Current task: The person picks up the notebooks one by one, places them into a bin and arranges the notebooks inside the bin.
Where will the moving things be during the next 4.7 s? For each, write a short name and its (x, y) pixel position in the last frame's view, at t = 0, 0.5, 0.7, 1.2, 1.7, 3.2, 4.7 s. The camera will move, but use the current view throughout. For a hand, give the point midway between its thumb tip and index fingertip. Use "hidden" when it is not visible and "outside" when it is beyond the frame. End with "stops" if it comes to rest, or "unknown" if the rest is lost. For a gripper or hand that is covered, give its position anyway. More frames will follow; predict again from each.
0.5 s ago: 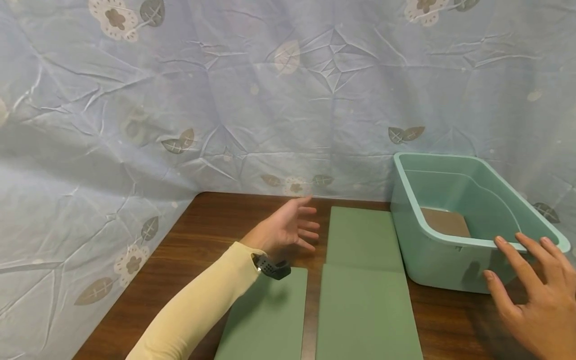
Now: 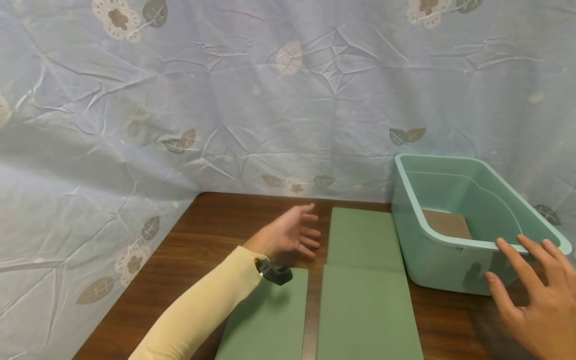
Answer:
green notebook: (364, 239) (364, 239) (364, 239) (364, 239) (368, 238) (355, 210) (350, 170)
left hand: (307, 210) (313, 213) (316, 213) (319, 214) (325, 222) (317, 200) (308, 167)

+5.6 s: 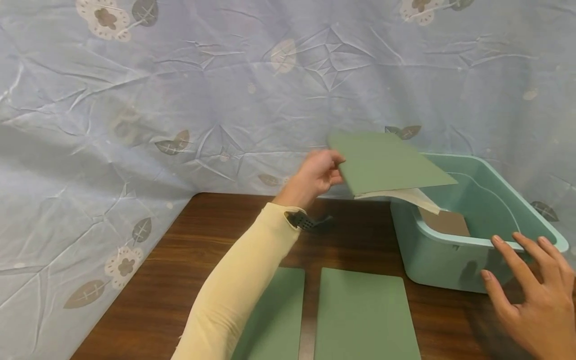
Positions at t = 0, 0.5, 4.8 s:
green notebook: (388, 161) (377, 180) (445, 218)
left hand: (333, 159) (329, 171) unknown

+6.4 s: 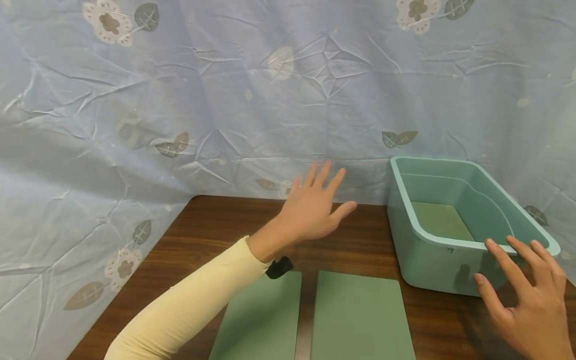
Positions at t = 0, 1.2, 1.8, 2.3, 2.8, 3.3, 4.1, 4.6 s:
green notebook: (262, 319) (262, 319) (261, 320) (261, 319) (262, 304) (270, 270) (273, 261) (273, 259)

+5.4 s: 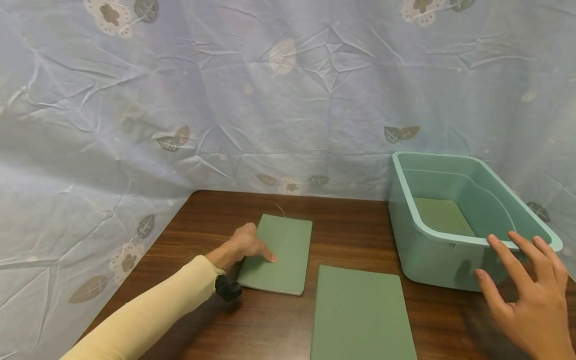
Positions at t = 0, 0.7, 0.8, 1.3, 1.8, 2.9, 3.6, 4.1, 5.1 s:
green notebook: (280, 253) (287, 247) (288, 245) (300, 206) (315, 168) (390, 170) (430, 183) (443, 195) (443, 212)
left hand: (258, 243) (261, 224) (263, 221) (267, 192) (276, 163) (347, 159) (390, 171) (407, 180) unknown

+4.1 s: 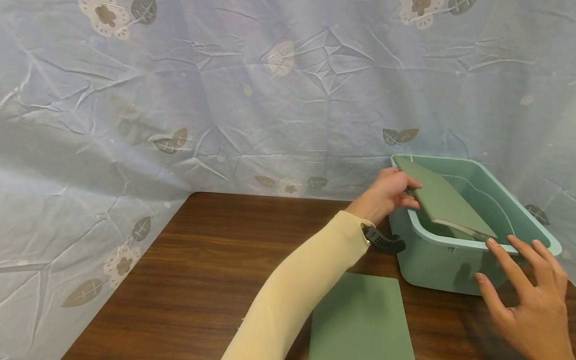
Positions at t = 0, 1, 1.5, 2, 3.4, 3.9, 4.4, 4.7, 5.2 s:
green notebook: (442, 198) (442, 215) (442, 222) stops

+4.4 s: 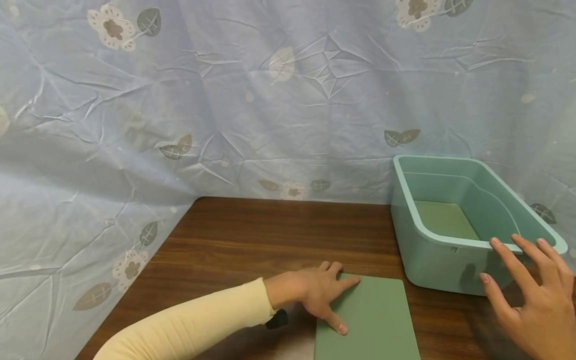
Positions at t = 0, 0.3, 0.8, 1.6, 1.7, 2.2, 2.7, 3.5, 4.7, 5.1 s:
green notebook: (365, 321) (365, 321) (365, 321) (365, 321) (365, 321) (365, 321) (366, 322) (358, 310) (343, 267) (344, 267)
left hand: (343, 297) (343, 297) (337, 278) (335, 284) (342, 298) (372, 350) (373, 354) (364, 341) (337, 274) (331, 261)

